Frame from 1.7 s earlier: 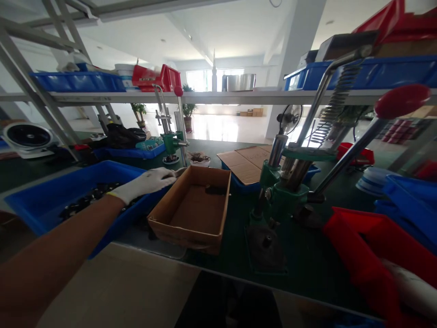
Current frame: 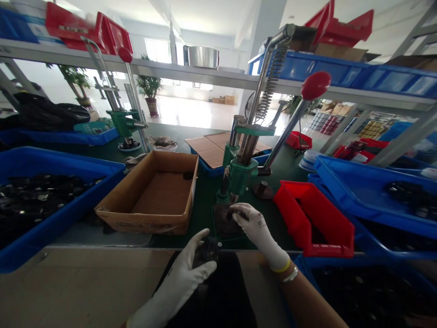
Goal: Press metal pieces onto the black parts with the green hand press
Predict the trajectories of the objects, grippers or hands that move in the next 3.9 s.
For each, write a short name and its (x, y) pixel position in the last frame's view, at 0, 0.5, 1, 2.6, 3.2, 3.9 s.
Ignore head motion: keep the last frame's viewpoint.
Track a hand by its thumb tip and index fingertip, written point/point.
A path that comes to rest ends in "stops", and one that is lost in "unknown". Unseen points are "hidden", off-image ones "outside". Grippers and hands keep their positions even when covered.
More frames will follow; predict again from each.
press lever with red knob: (295, 118) (295, 118) (295, 118) (281, 224) (322, 199) (294, 119)
black plastic part: (209, 250) (217, 208) (225, 206) (226, 209) (225, 208) (223, 228)
left hand: (215, 262)/(208, 232) (221, 214)/(214, 202) (228, 208)/(227, 200) (224, 212)/(227, 203) (227, 212)/(226, 202) (216, 236)/(215, 224)
right hand: (235, 214)/(229, 209) (236, 215)/(228, 210) (251, 213)/(246, 207) (292, 255)/(287, 271) (365, 215)/(354, 201) (224, 234)/(224, 233)

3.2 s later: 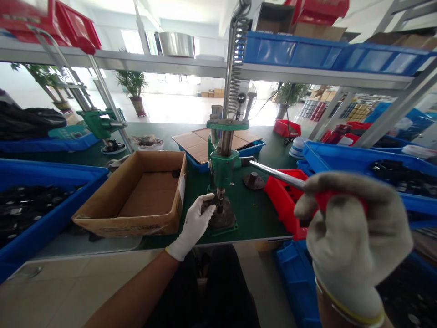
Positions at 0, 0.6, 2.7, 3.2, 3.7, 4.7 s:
press lever with red knob: (298, 183) (271, 103) stops
black plastic part: (213, 202) (209, 223) hidden hidden hidden hidden
black plastic part: (175, 173) (175, 173) hidden hidden (191, 266) (200, 216)
left hand: (215, 206)/(214, 197) (202, 231)/(202, 219) (181, 164)/(179, 167) unknown
right hand: (332, 195)/(321, 182) (211, 228)/(211, 227) (290, 204)/(288, 202) (293, 202)/(289, 201) (301, 199)/(295, 196) (246, 197)/(246, 196)

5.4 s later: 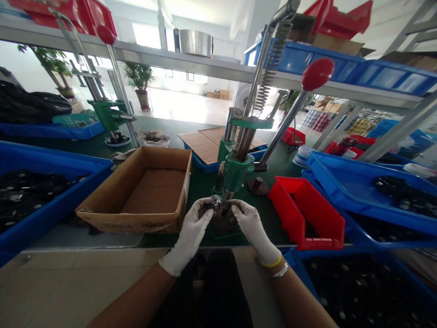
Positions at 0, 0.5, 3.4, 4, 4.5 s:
press lever with red knob: (296, 109) (296, 109) hidden (315, 128) (294, 108)
black plastic part: (212, 204) (215, 202) (221, 206) (219, 204) (218, 218)
left hand: (215, 209)/(213, 201) (218, 207)/(215, 199) (218, 209)/(221, 203) (222, 207)/(219, 200) (213, 225)/(212, 215)

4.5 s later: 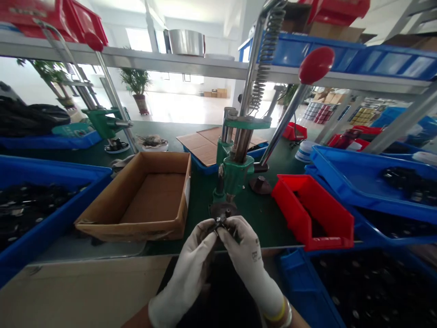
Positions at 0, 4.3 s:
right hand: (222, 231)/(222, 230) (302, 228)/(316, 219)

